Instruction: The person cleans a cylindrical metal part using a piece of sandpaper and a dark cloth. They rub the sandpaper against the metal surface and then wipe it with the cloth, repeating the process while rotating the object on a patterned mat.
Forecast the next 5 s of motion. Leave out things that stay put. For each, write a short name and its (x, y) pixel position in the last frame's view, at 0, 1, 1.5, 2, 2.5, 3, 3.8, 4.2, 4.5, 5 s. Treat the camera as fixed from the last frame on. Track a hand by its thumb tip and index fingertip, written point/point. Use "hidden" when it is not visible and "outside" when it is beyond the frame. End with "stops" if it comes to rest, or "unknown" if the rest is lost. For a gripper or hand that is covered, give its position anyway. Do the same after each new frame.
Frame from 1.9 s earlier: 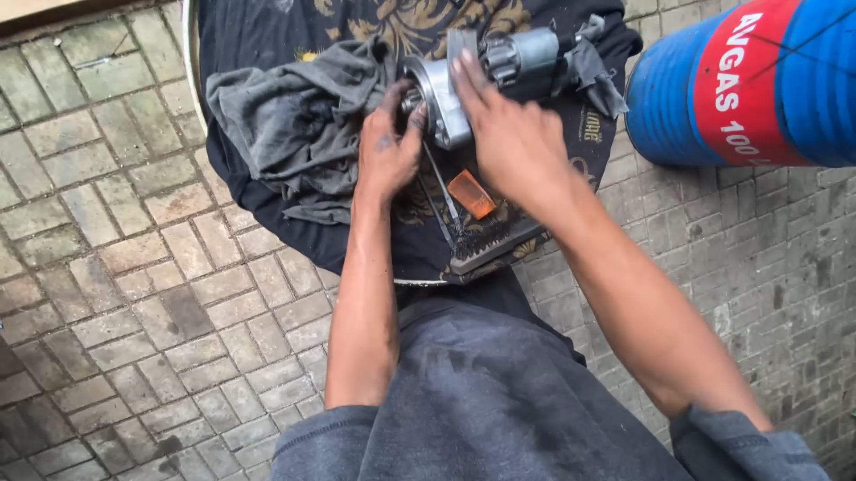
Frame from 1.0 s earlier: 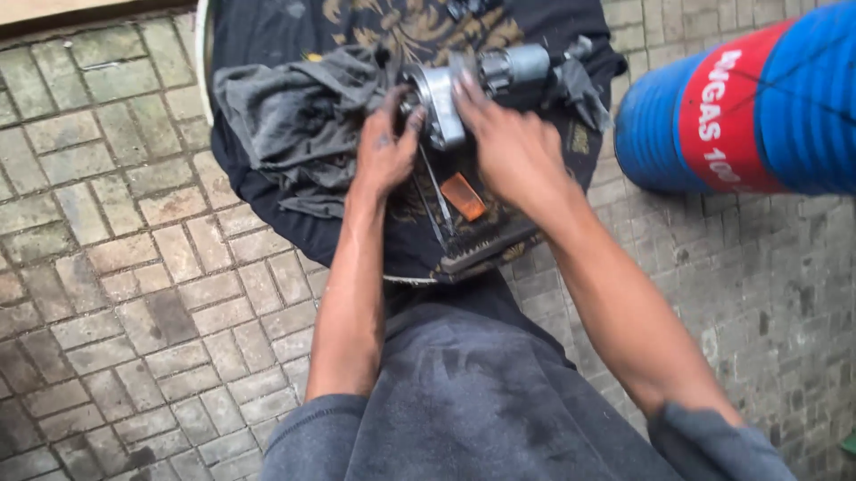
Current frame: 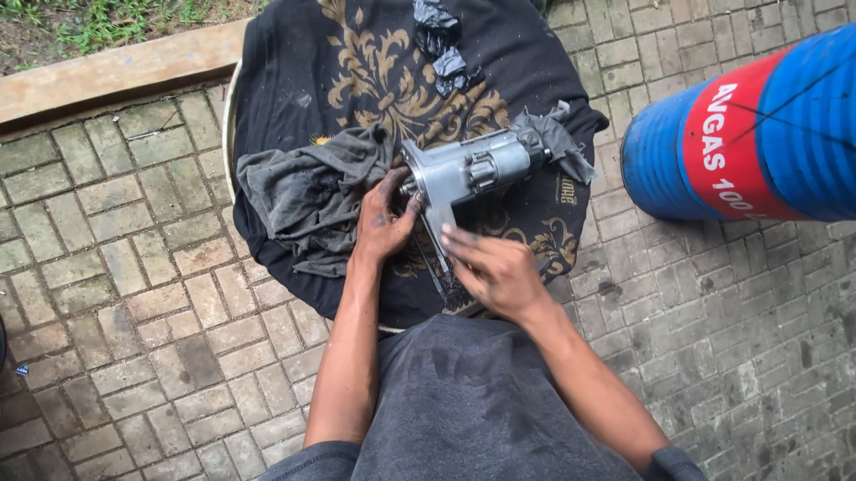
gray sandpaper strip: (441, 224) (534, 178) stops
orange sandpaper piece: (454, 254) (464, 248) (433, 191) (422, 153) (430, 164) (422, 162) (430, 144) (428, 140) (428, 136) (424, 175)
right hand: (453, 258)/(442, 250) (479, 248)/(469, 225) (454, 220)/(439, 193) (415, 204)/(424, 164) (408, 230)/(430, 173) (393, 221)/(420, 156) (401, 199)/(434, 144) (403, 194)/(430, 144) (395, 182)/(431, 132) (394, 235)/(422, 168)

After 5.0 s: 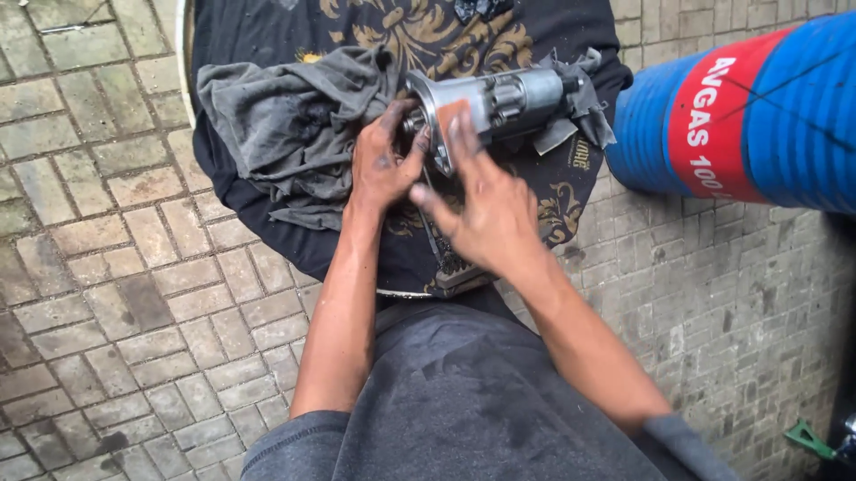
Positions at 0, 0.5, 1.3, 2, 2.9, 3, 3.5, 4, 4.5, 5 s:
orange sandpaper piece: (455, 119) (455, 168) (457, 121) (481, 190) (501, 210) stops
small gray cloth: (583, 96) (583, 96) (583, 96) (583, 96) (583, 96) (583, 96) (583, 96) (592, 76) (736, 41) (472, 90)
right hand: (411, 190)/(448, 109) (422, 239)/(448, 174) (418, 197)/(447, 128) (499, 217)/(487, 198) (549, 146)/(551, 81) (544, 143)/(542, 82) (556, 141)/(544, 92) (607, 81)/(610, 81) outside (430, 136)/(420, 105)

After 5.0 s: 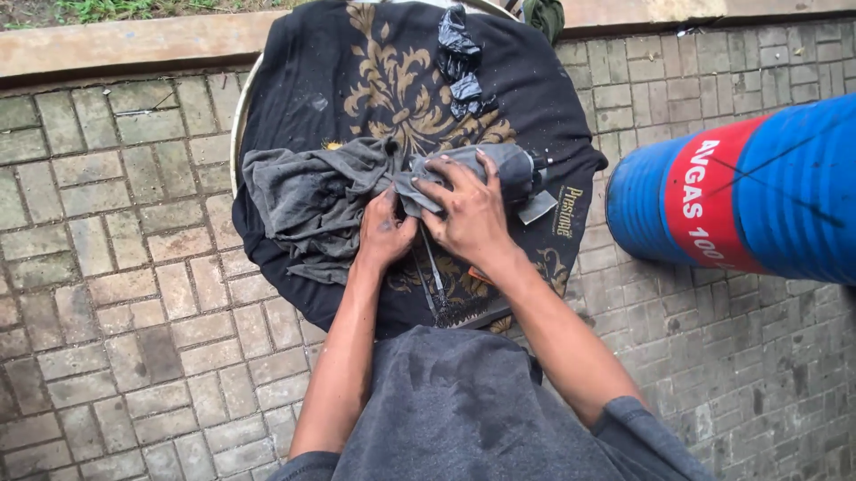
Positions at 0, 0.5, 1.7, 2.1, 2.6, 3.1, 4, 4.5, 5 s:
small gray cloth: (461, 176) (460, 188) (457, 226) (454, 210) (468, 229) (441, 209) (438, 231) (434, 220) (437, 209)
right hand: (425, 211)/(418, 187) (438, 234)/(433, 203) (476, 245)/(464, 233) (455, 203)/(452, 199) (465, 248)/(461, 241) (442, 231)/(437, 221) (446, 231)/(443, 217) (438, 226)/(434, 218) (442, 214)/(439, 206)

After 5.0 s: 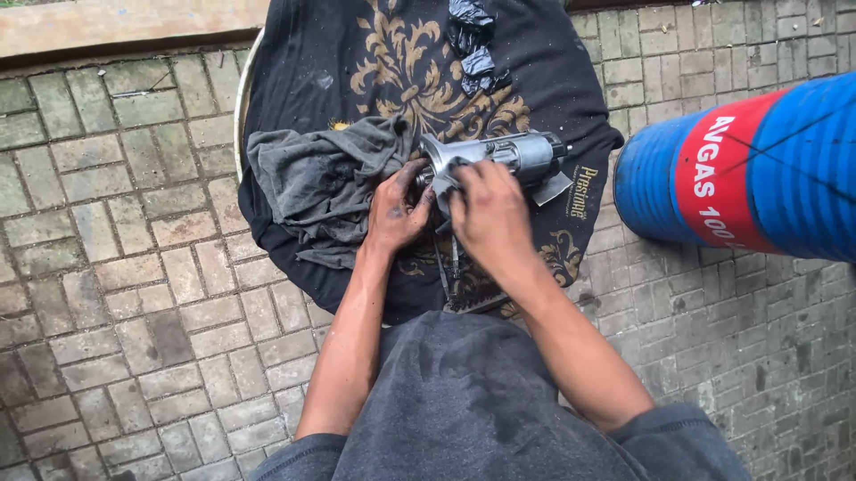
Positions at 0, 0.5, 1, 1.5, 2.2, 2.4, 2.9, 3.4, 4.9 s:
silver metal starter motor: (490, 163) (489, 161) (491, 165) (492, 168) (494, 156) (495, 145) (513, 109) (500, 101) (495, 141)
small gray cloth: (451, 187) (447, 204) (470, 163) (483, 162) (530, 258) (536, 252) stops
dark gray sandpaper piece: hidden hidden hidden hidden hidden (517, 188) (517, 188) (517, 188) (518, 153)
left hand: (431, 188)/(428, 160) (435, 183)/(427, 156) (435, 183)/(429, 156) (435, 190)/(429, 161) (428, 167)/(424, 148) (427, 146)/(425, 138) (458, 99)/(448, 106) (450, 87)/(428, 111) (456, 202)/(436, 183)
right hand: (456, 192)/(452, 183) (458, 211)/(450, 206) (470, 172)/(464, 155) (485, 185)/(475, 180) (564, 251)/(558, 224) (553, 221)/(550, 204) (544, 194)/(544, 180) (536, 134)/(562, 77) (497, 143)/(510, 170)

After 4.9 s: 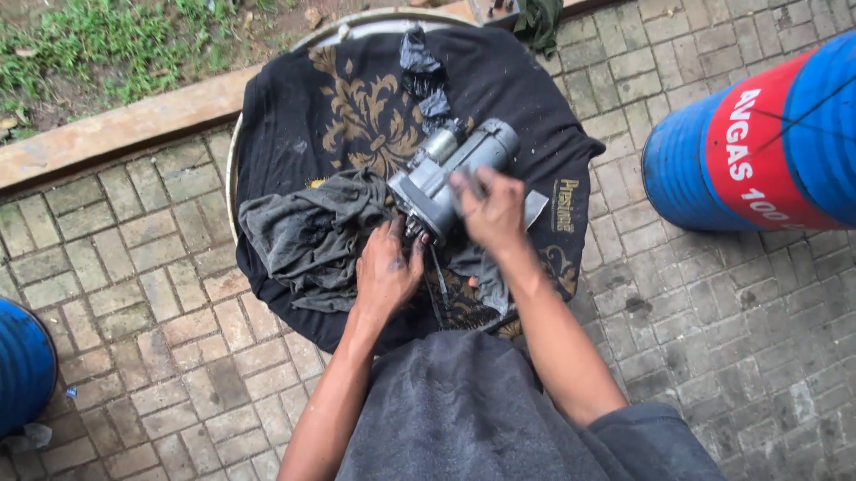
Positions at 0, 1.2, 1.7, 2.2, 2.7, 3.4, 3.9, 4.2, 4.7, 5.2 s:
dark gray sandpaper piece: (467, 184) (443, 211) (443, 211) (444, 206) (448, 200) (473, 182) (465, 188) (466, 184) (471, 176) (468, 188)
right hand: (447, 178)/(467, 200) (436, 207)/(454, 228) (437, 211)/(453, 232) (435, 206)/(456, 230) (435, 195)/(451, 222) (464, 179)/(479, 203) (457, 187)/(471, 206) (455, 185)/(469, 208) (462, 175)/(477, 198) (461, 189)/(462, 206)

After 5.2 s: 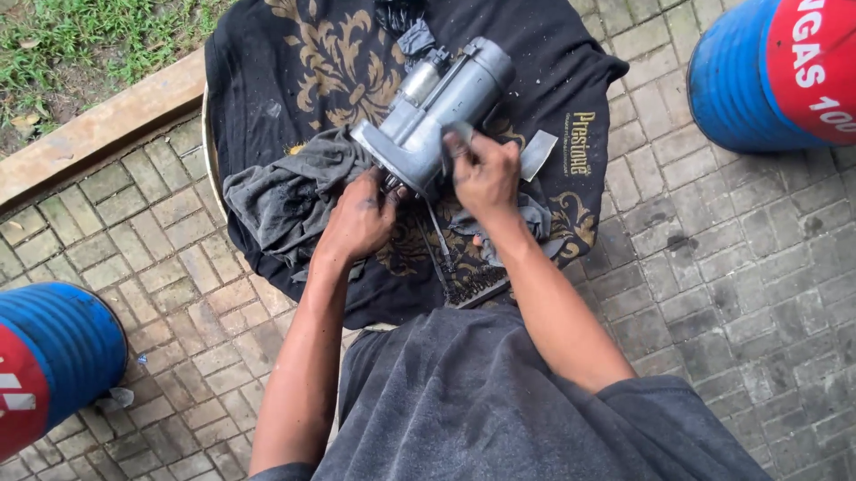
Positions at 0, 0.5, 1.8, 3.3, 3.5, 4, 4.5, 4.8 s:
dark gray sandpaper piece: (457, 138) (459, 150) (452, 118) (460, 73) (425, 107) (418, 124) (415, 113) (432, 79)
right hand: (449, 140)/(455, 158) (447, 146)/(453, 185) (428, 123)/(445, 156) (437, 69)/(447, 89) (398, 96)/(424, 130) (403, 112)/(439, 145) (404, 102)/(428, 134) (422, 88)/(436, 121)

